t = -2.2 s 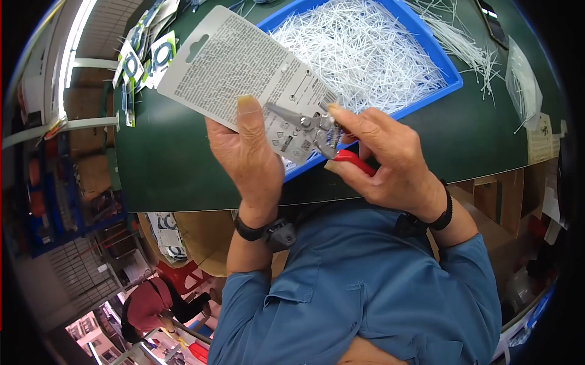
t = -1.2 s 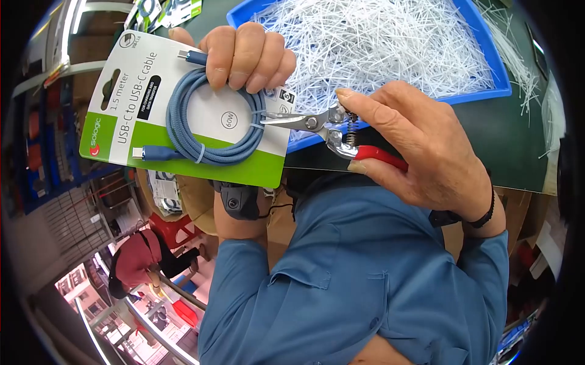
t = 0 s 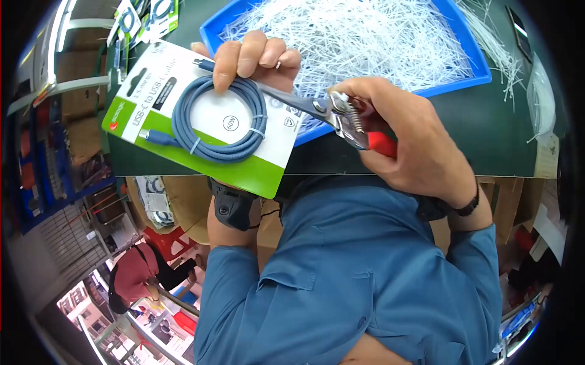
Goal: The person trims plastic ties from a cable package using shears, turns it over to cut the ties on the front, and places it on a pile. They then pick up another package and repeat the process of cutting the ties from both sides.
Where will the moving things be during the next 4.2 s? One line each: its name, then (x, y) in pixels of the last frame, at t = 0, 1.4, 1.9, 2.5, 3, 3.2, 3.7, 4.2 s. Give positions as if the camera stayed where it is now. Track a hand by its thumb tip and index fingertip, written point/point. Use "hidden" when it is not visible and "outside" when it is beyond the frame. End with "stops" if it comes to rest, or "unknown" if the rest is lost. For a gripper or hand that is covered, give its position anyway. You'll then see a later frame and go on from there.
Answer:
red-handled metal shears: (333, 113) (341, 141) (397, 111) (402, 38) (417, 17) (422, 8) (413, 11) (395, 19)
green-and-white card with blue cable: (205, 117) (248, 118) (215, 126) (163, 225) hidden hidden hidden hidden
green-and-white card with blue cable: (164, 14) (164, 14) (164, 14) (164, 14) (164, 14) (164, 14) (170, 5) (123, 23)
left hand: (198, 43)/(221, 94) (253, 60)/(265, 91) (211, 63)/(220, 105) (142, 218)/(155, 223) (101, 159)/(115, 154) (133, 41)/(132, 45) (182, 8)/(161, 11) (103, 22)/(107, 23)
right hand: (348, 145)/(334, 91) (303, 131)/(311, 106) (317, 144)/(333, 102) (374, 54)/(378, 28) (384, 42)/(387, 21) (400, 27)/outside (401, 35)/outside (397, 52)/(378, 10)

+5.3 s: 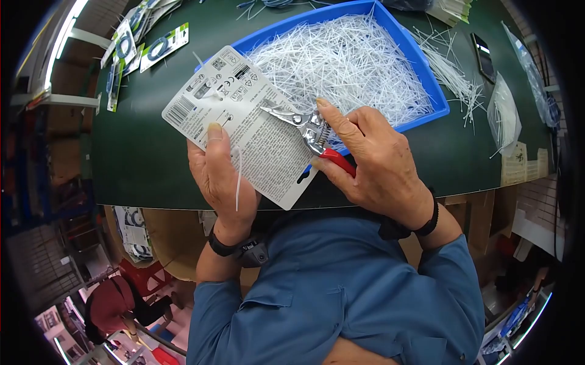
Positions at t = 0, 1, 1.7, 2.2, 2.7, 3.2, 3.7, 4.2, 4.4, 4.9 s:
red-handled metal shears: (309, 128) (312, 153) (310, 152) (318, 120) (315, 111) (332, 111) (352, 107) (269, 159) (248, 166) (245, 174)
green-and-white card with blue cable: (245, 123) (264, 120) (275, 118) (282, 117) (289, 122) (303, 123) (297, 118) (188, 180) (183, 182) (188, 179)
left hand: (211, 127)/(217, 101) (235, 114)/(241, 90) (247, 114)/(248, 88) (257, 112)/(258, 84) (265, 117)/(268, 85) (285, 110)/(284, 74) (263, 105)/(269, 82) (183, 110)/(200, 147) (179, 112)/(197, 152) (177, 114)/(204, 149)
right hand: (325, 161)/(320, 100) (329, 184)/(317, 129) (329, 185)/(319, 132) (333, 157)/(329, 100) (332, 148)/(328, 88) (345, 150)/(347, 90) (358, 145)/(369, 88) (307, 191)/(278, 129) (293, 197)/(253, 138) (293, 202)/(252, 147)

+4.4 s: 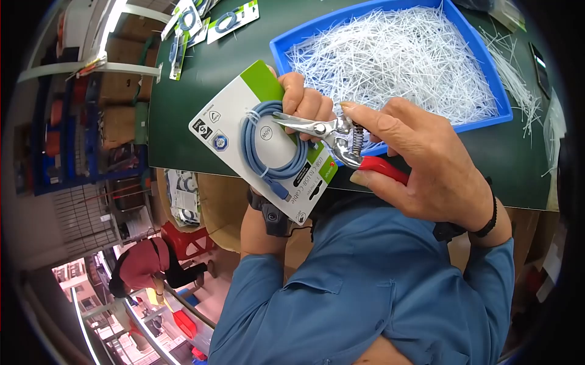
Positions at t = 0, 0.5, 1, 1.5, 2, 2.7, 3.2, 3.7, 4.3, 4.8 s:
red-handled metal shears: (335, 134) (331, 142) (358, 140) (403, 118) (433, 90) (448, 57) (451, 52) (432, 53) (415, 59) (406, 71)
green-and-white card with blue cable: (263, 142) (271, 139) (291, 137) (346, 144) (367, 147) (225, 194) hidden hidden hidden hidden
green-and-white card with blue cable: (232, 21) (232, 21) (232, 21) (232, 21) (232, 21) (232, 21) (232, 21) (234, 18) (226, 49) (225, 45)
left hand: (264, 74)/(283, 115) (264, 74)/(291, 112) (293, 72)/(314, 110) (382, 95)/(391, 93) (366, 73)/(389, 103) (199, 155)/(220, 175) (171, 135)/(185, 140) (233, 27)/(226, 10) (235, 42)/(218, 29) (206, 41)/(214, 35)
right hand: (373, 173)/(347, 106) (371, 178)/(345, 115) (397, 175)/(376, 119) (374, 136)/(397, 84) (385, 135)/(404, 99) (422, 73)/(428, 51) (429, 70)/(428, 48) (431, 77)/(421, 43) (423, 92)/(412, 59) (417, 108)/(405, 53)

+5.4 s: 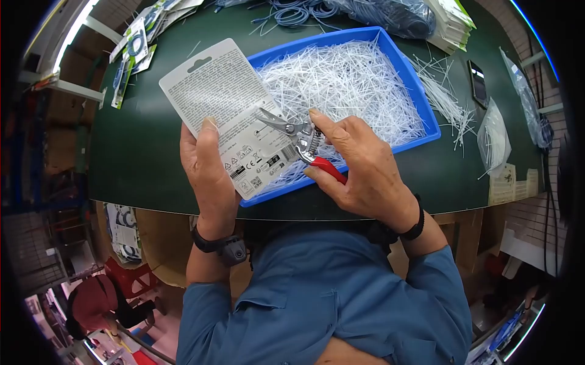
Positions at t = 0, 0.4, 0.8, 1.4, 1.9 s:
red-handled metal shears: (300, 134) (300, 131) (316, 134) (333, 174) (330, 170)
green-and-white card with blue cable: (233, 119) (235, 122) (242, 119) (261, 122) (262, 119)
left hand: (205, 119)/(212, 99) (215, 128)/(223, 105) (232, 138)/(232, 103) (238, 124)/(241, 99) (239, 120)/(246, 98)
right hand: (316, 171)/(314, 112) (313, 169)/(315, 111) (328, 170)/(328, 114) (342, 202)/(341, 154) (341, 195)/(340, 149)

